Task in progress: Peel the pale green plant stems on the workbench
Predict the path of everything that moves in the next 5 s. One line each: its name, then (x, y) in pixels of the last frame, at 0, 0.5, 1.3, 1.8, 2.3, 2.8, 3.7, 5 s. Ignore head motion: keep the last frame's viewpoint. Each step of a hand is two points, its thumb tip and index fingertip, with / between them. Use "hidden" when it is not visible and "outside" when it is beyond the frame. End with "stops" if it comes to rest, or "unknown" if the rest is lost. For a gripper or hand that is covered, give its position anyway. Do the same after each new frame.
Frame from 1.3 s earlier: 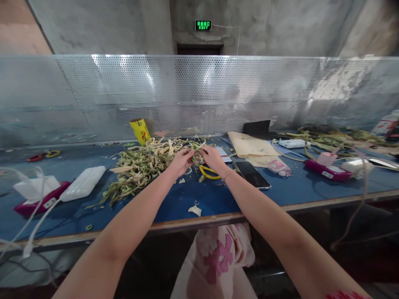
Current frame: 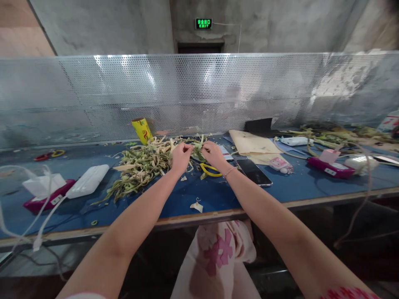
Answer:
left hand: (192, 147)/(191, 150) (192, 148)/(190, 150) (192, 148)/(191, 150) (195, 150)/(193, 152) (195, 151)/(196, 153) (194, 151)/(193, 152) (205, 156)/(203, 157) (201, 152)/(201, 153)
right hand: (203, 150)/(207, 154) (202, 148)/(204, 151) (200, 151)/(202, 153) (202, 151)/(200, 150) (203, 150)/(202, 149) (202, 147)/(203, 149) (210, 140)/(212, 147) (204, 142)/(204, 147)

